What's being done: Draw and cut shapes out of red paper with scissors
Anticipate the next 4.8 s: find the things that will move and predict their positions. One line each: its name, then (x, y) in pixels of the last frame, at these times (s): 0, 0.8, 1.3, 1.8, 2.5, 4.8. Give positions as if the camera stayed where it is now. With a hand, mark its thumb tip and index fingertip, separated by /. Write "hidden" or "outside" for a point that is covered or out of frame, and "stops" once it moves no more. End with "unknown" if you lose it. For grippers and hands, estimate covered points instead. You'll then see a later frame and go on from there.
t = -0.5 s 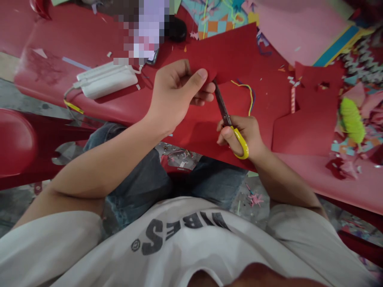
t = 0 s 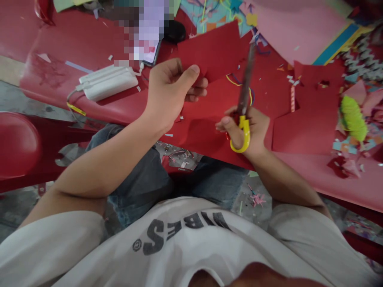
scissors with yellow and red handles: (243, 108) (267, 97) (266, 98) (266, 99) (228, 126) (227, 125)
piece of red paper: (211, 52) (230, 95) (230, 97) (228, 90) (231, 81) (233, 85)
left hand: (202, 65)/(196, 82) (218, 108)/(209, 112) (225, 114)/(212, 115) (217, 99)/(210, 103) (215, 93)/(203, 104) (211, 94)/(209, 102)
right hand: (222, 120)/(227, 116) (244, 96)/(246, 105) (236, 105)/(244, 101) (258, 102)/(242, 105) (214, 139)/(219, 136) (212, 139)/(215, 134)

